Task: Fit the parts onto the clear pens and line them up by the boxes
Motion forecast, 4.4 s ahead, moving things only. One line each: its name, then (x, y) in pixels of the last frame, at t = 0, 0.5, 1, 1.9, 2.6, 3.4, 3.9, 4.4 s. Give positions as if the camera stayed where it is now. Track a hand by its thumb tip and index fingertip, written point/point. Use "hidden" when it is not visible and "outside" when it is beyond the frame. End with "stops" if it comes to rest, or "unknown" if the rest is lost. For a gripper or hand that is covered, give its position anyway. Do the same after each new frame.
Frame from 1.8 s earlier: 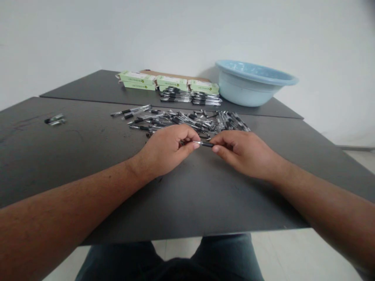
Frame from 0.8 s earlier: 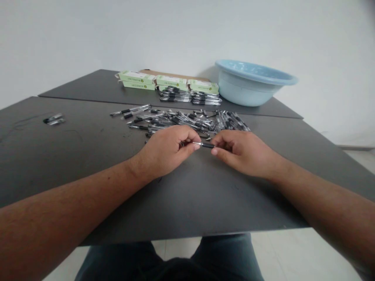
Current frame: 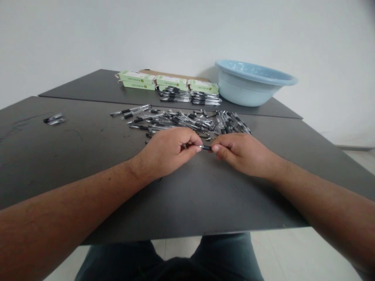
clear pen with black grip: (210, 148) (211, 142) (210, 143) (210, 144) (211, 143) (210, 141) (210, 141) (212, 139)
left hand: (198, 147)/(199, 147) (193, 144)/(196, 142) (193, 144)/(195, 143) (195, 144)/(197, 143) (192, 142)/(195, 140) (190, 141)/(193, 141) (191, 141)/(193, 141) (192, 141)/(194, 137)
right hand: (213, 148)/(213, 156) (218, 146)/(215, 144) (216, 145)/(212, 146) (216, 146)/(213, 149) (218, 145)/(213, 143) (217, 145)/(212, 146) (218, 143)/(213, 144) (219, 141)/(214, 142)

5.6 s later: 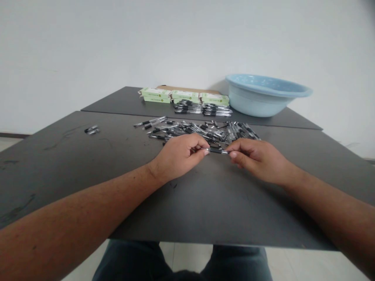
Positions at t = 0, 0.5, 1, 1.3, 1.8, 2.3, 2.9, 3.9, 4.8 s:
clear pen with black grip: (224, 151) (223, 152) (224, 151) (224, 151) (224, 153) (224, 152) (223, 154) (251, 155) (231, 156)
clear pen cap with black clip: hidden hidden hidden hidden hidden hidden hidden (244, 163) (221, 160)
left hand: (205, 151)/(206, 151) (204, 151)/(207, 151) (205, 150)/(207, 150) (205, 152)/(207, 151) (204, 152)/(207, 151) (205, 152)/(207, 150) (206, 154)/(208, 152) (197, 145)/(200, 138) (213, 164)/(219, 161)
right hand: (230, 154)/(227, 157) (230, 154)/(225, 156) (230, 155)/(225, 153) (230, 154)/(227, 154) (229, 154)/(226, 160) (228, 155)/(224, 154) (228, 158)/(225, 159) (251, 167)/(248, 165) (218, 167)/(228, 161)

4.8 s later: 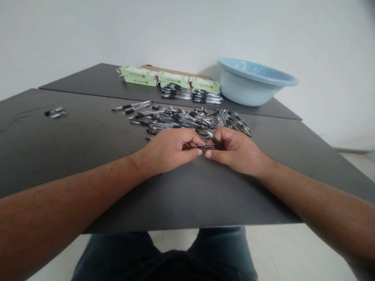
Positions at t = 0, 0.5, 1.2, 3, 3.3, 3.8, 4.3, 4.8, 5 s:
clear pen with black grip: (218, 144) (216, 134) (214, 139) hidden hidden hidden hidden hidden hidden
clear pen cap with black clip: (208, 148) (198, 132) (202, 138) hidden hidden hidden hidden hidden hidden
left hand: (200, 152)/(206, 149) (193, 135)/(192, 132) (197, 142)/(196, 138) (194, 144)/(200, 139) (194, 146)/(200, 147) (194, 147)/(199, 148) (192, 147)/(196, 146) stops
right hand: (204, 154)/(215, 149) (224, 136)/(219, 138) (221, 141)/(215, 140) unknown

